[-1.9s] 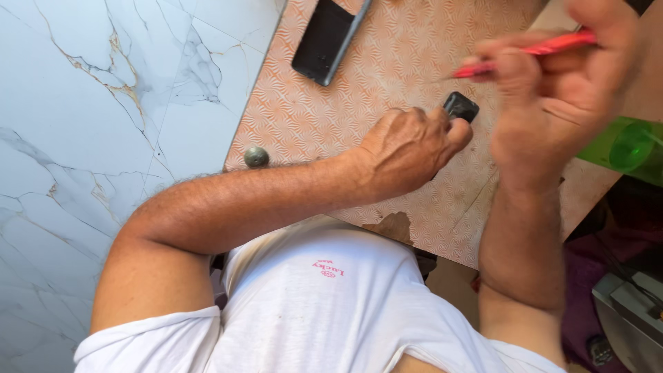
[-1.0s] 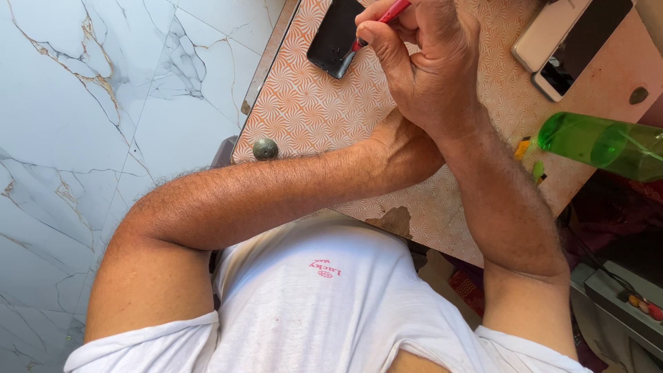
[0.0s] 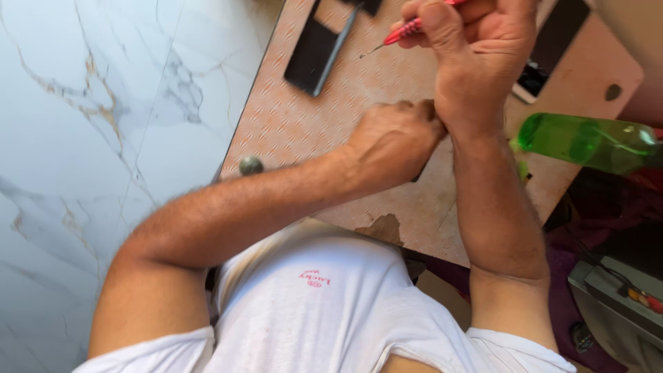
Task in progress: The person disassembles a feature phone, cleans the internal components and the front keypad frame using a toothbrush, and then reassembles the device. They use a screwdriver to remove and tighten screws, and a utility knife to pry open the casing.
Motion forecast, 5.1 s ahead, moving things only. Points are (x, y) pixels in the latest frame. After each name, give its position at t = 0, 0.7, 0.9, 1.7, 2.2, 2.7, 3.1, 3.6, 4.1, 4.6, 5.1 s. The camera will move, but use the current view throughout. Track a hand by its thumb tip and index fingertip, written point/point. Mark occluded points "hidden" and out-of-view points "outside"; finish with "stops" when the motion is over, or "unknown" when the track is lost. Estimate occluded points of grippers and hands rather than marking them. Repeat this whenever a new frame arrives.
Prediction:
red precision screwdriver: (412, 27) (488, 65) (479, 73) (478, 78) (528, 103) (525, 108) (518, 109) (506, 128) (498, 117) (493, 116) (502, 112)
tiny screw: (362, 56) (433, 84) (445, 91) hidden hidden (457, 100) (455, 99) (462, 114) (463, 104) (458, 103) (474, 101)
left hand: (422, 142)/(432, 130) (442, 87)/(454, 68) (451, 91)/(475, 76) (459, 100)/(464, 84) (455, 99)/(453, 90) (450, 100)/(450, 93) (446, 106)/(448, 88) (409, 156)/(427, 122) (406, 152)/(424, 121) (405, 153)/(426, 119) (406, 153)/(428, 117)
right hand: (432, 3)/outside (509, 55)/(508, 45) (499, 61)/(499, 51) (503, 65)/(503, 54) (523, 98)/(574, 85) (513, 100)/(577, 87) (506, 105)/(570, 94) (498, 121)/(544, 117) (486, 116)/(532, 108) (482, 111)/(528, 105) (484, 107)/(522, 90)

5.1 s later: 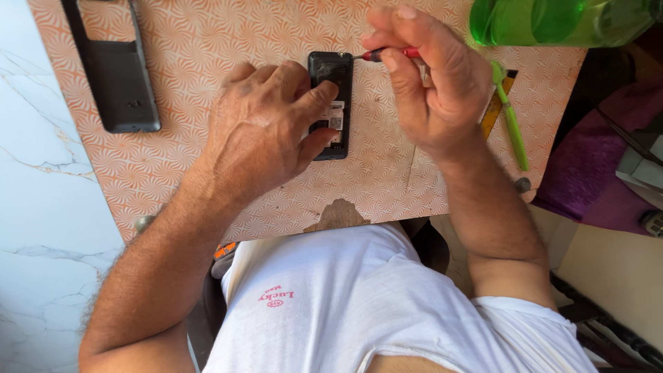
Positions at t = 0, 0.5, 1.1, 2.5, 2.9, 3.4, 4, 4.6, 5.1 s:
red precision screwdriver: (399, 53) (400, 49) (387, 54) (384, 50) (385, 48) (370, 56) (382, 57) (396, 44) (395, 44)
right hand: (377, 54)/(405, 12) (399, 44)/(408, 5) (373, 64)/(394, 17) (384, 41)/(393, 16) (374, 59)/(393, 22) (378, 48)/(379, 30) (379, 42)/(382, 18) (385, 44)/(392, 29) (392, 33)/(393, 3)

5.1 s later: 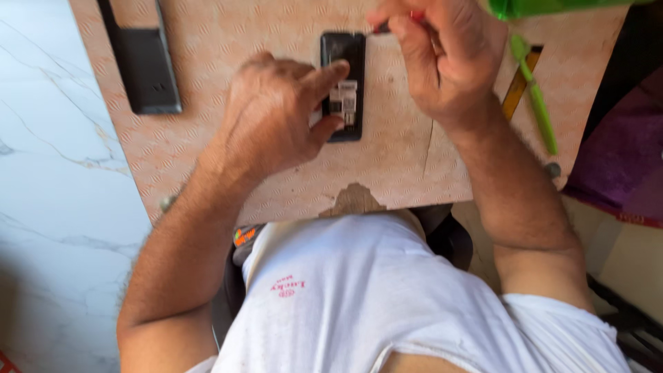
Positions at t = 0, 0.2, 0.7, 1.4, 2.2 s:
red precision screwdriver: (402, 22) (399, 19) (394, 32) (138, 67) (86, 45)
left hand: (336, 124)/(341, 66) (337, 130)/(340, 69) (339, 131)/(344, 80) (359, 117)/(353, 99) (375, 154)/(362, 91)
right hand: (400, 11)/outside (389, 8)/outside (393, 23)/outside (144, 70)/(99, 18) (90, 68)/(58, 44)

